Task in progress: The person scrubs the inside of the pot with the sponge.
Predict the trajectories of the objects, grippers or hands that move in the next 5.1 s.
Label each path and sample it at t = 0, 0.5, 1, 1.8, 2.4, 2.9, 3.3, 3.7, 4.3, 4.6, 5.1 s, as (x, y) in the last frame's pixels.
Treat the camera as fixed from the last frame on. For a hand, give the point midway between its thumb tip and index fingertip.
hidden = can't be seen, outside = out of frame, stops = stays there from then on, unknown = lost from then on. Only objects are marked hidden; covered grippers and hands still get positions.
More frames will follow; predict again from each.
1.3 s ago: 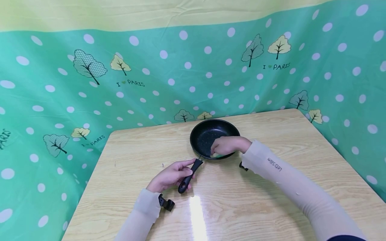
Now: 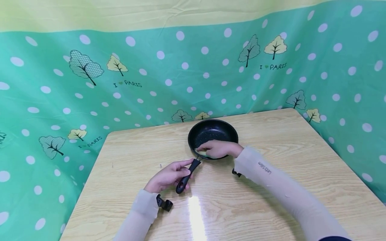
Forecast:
yellow and green sponge: (202, 152) (199, 149) (198, 146) (198, 139) (202, 131) (204, 129) (208, 126) (212, 125) (219, 126) (223, 127) (233, 131)
right hand: (199, 152) (194, 149) (192, 146) (192, 141) (197, 139) (201, 138) (204, 137) (208, 137) (214, 138) (217, 140) (222, 144)

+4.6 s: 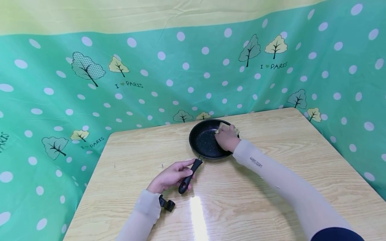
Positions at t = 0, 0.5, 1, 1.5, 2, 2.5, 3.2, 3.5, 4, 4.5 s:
yellow and green sponge: (224, 127) (234, 130) (235, 132) (228, 149) (227, 151) (222, 153) (213, 154) (208, 153) (202, 146) (200, 140)
right hand: (218, 139) (223, 143) (221, 145) (221, 150) (218, 154) (212, 154) (207, 156) (204, 154) (196, 149) (196, 147)

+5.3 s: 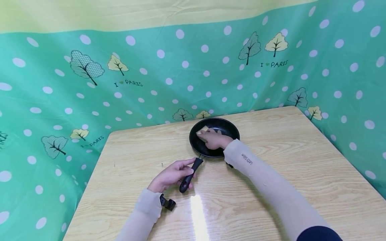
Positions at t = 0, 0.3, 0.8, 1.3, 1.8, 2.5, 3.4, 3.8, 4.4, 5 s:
yellow and green sponge: (203, 131) (205, 129) (210, 127) (218, 128) (221, 133) (229, 149) (220, 154) (213, 154) (201, 138) (205, 131)
right hand: (199, 139) (201, 138) (206, 135) (213, 137) (216, 139) (220, 148) (207, 155) (199, 151) (196, 145) (200, 138)

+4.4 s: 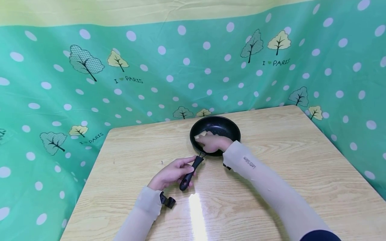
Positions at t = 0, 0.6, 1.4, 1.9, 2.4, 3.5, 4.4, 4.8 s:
yellow and green sponge: (201, 136) (205, 129) (217, 128) (220, 132) (229, 147) (227, 152) (204, 137) (203, 134)
right hand: (196, 144) (201, 136) (212, 134) (216, 138) (218, 144) (209, 151) (201, 145) (199, 143)

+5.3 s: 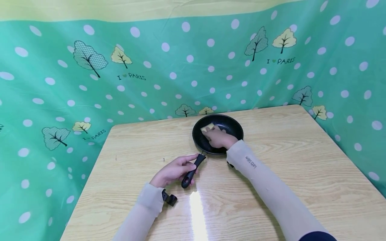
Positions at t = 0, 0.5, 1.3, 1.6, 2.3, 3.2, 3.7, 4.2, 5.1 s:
yellow and green sponge: (208, 128) (213, 126) (219, 128) (217, 132) (208, 134) (206, 129) (213, 125) (219, 126) (211, 133)
right hand: (204, 136) (208, 133) (215, 137) (213, 141) (203, 143) (200, 136) (207, 132) (214, 134) (206, 143)

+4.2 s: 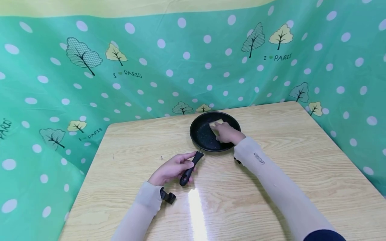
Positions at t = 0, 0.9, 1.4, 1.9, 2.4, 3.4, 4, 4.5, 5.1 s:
yellow and green sponge: (217, 124) (209, 131) (202, 129) (204, 124) (210, 122) (217, 125) (212, 129) (206, 130) (203, 128)
right hand: (212, 132) (203, 140) (196, 138) (197, 133) (204, 130) (211, 134) (206, 139) (201, 140) (196, 137)

